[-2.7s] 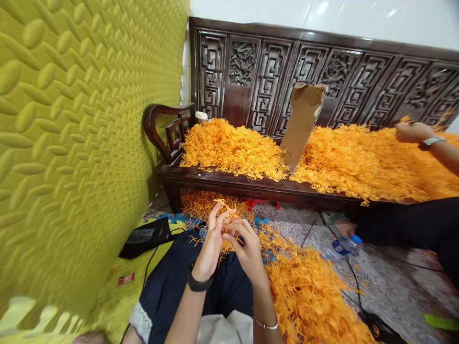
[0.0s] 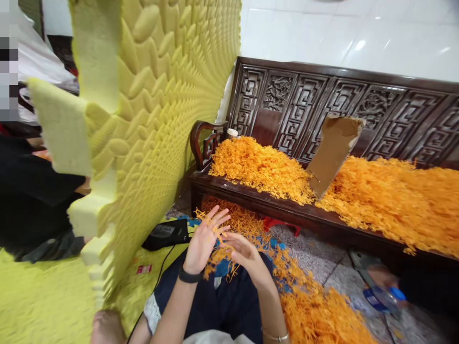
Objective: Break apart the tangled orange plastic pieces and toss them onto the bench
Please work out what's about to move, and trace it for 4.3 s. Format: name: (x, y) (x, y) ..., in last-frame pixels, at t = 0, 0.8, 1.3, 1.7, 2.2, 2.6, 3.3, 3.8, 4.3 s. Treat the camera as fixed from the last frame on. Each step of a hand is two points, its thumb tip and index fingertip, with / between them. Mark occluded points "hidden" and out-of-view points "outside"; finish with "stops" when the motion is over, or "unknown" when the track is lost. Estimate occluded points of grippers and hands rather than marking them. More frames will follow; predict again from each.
branched orange plastic sprue with pieces: (219, 250) (239, 246) (211, 226) (212, 225) (213, 226) (211, 224) (218, 224) (216, 225) (224, 228)
left hand: (205, 217)/(219, 206) (205, 233)/(219, 266) (224, 228)/(224, 219) (221, 231)/(225, 226) (218, 232)/(223, 225) (216, 231)/(221, 223) (224, 232)/(228, 228) (222, 234)/(226, 233) (231, 236)/(234, 234)
right hand: (230, 254)/(224, 238) (266, 227)/(265, 224) (239, 284)/(233, 266) (244, 270)/(251, 253) (251, 270)/(253, 255) (253, 270)/(252, 259) (251, 266)/(252, 257) (252, 273)/(250, 261) (267, 229)/(253, 226)

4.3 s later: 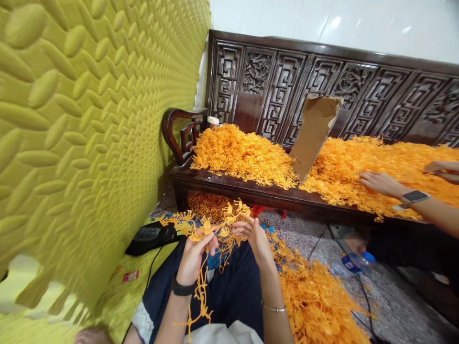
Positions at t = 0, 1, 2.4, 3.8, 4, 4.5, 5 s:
branched orange plastic sprue with pieces: (208, 226) (213, 247) (244, 259) (254, 282) (208, 258) (199, 240) (207, 240)
small orange plastic piece: hidden hidden hidden (327, 240) (392, 234) hidden hidden
left hand: (215, 234)/(219, 231) (218, 258)/(218, 274) (250, 273)/(254, 285) (256, 290)/(259, 300) (219, 272)/(221, 279) (212, 248)/(215, 254) (215, 249)/(218, 256)

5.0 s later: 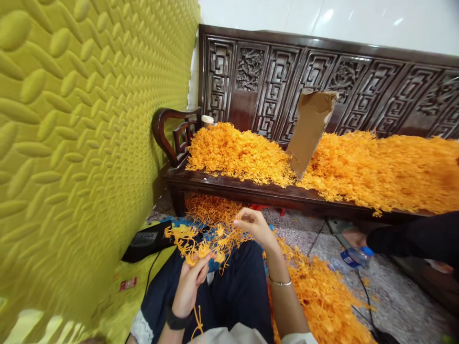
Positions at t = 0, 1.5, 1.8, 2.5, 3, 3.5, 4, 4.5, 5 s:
branched orange plastic sprue with pieces: (203, 246) (198, 240) (199, 240) (235, 253) (227, 266) (193, 241) (183, 240) (219, 247) (198, 262)
left hand: (211, 254)/(216, 262) (210, 249)/(210, 264) (210, 249)/(213, 258) (245, 264)/(250, 269) (233, 277)/(237, 283) (205, 251)/(206, 264) (197, 246)/(203, 248) (231, 264)/(238, 263) (216, 267)/(224, 268)
right hand: (233, 223)/(236, 223) (274, 179)/(285, 168) (236, 220)/(227, 212) (269, 224)/(270, 223) (309, 223)/(310, 226) (284, 167)/(296, 162) (211, 245)/(212, 242) (253, 225)/(254, 230) (337, 215)/(343, 225)

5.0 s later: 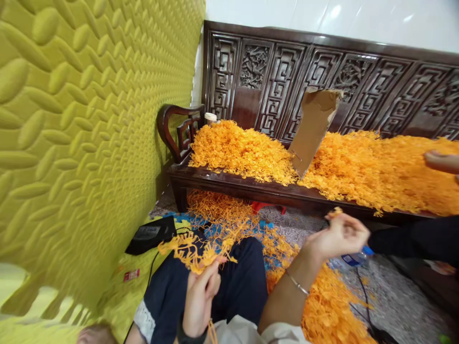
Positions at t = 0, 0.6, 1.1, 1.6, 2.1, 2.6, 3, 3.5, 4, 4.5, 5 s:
branched orange plastic sprue with pieces: (201, 252) (194, 235) (205, 237) (214, 255) (203, 233) (204, 237) (207, 238) (225, 242) (229, 244) (244, 254) (230, 254)
left hand: (218, 258)/(225, 259) (210, 240)/(216, 242) (221, 244)/(228, 248) (228, 261)/(233, 267) (215, 242)/(222, 246) (220, 247)/(223, 257) (222, 248)/(224, 256) (238, 255)/(242, 264) (239, 261)/(245, 272) (256, 271)/(263, 284) (225, 263)/(227, 274)
right hand: (337, 211)/(343, 221) (241, 214)/(234, 202) (242, 208)/(239, 211) (302, 200)/(294, 199) (270, 181)/(279, 168) (215, 246)/(211, 239) (220, 242)/(221, 242) (242, 220)/(242, 229) (252, 221)/(251, 231) (274, 224)/(268, 231) (363, 157)/(365, 157)

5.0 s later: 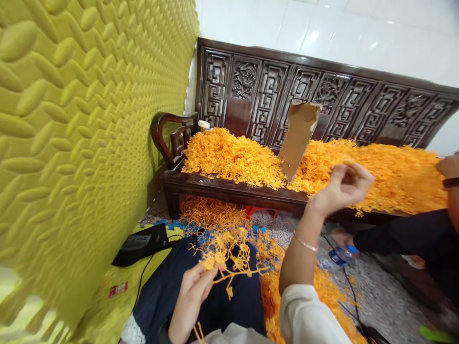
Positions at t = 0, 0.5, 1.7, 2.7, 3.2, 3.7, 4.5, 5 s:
branched orange plastic sprue with pieces: (224, 257) (214, 247) (227, 254) (228, 247) (232, 266) (215, 250) (219, 241) (235, 260)
left hand: (219, 266)/(222, 278) (209, 254)/(213, 259) (223, 261)/(224, 271) (224, 257)/(228, 259) (221, 268)/(224, 273) (211, 256)/(213, 263) (218, 247)/(218, 255) (230, 261)/(232, 273)
right hand: (338, 162)/(340, 162) (253, 178)/(254, 179) (364, 153)/(371, 145) (226, 215)/(234, 211) unknown

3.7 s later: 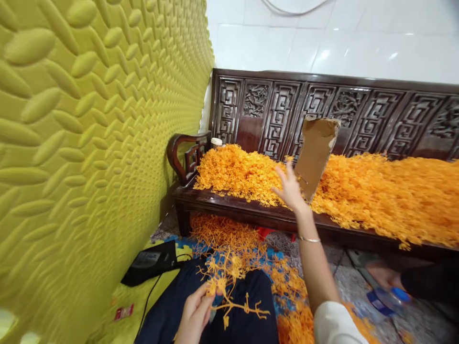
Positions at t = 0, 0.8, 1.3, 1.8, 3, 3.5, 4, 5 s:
branched orange plastic sprue with pieces: (224, 283) (228, 272) (246, 300) (226, 271) (220, 267) (248, 286) (223, 284) (232, 297)
left hand: (218, 291)/(221, 299) (227, 281)/(227, 288) (240, 302)/(242, 317) (217, 276)/(216, 293) (214, 268)/(213, 278) (248, 291)/(253, 299) (217, 286)/(217, 295) (227, 294)/(231, 296)
right hand: (266, 192)/(267, 182) (236, 248)/(244, 254) (279, 207)/(274, 209) (283, 184)/(284, 181) (235, 251)/(233, 260) (280, 226)/(275, 230) (286, 183)/(292, 177) (266, 205)/(259, 208)

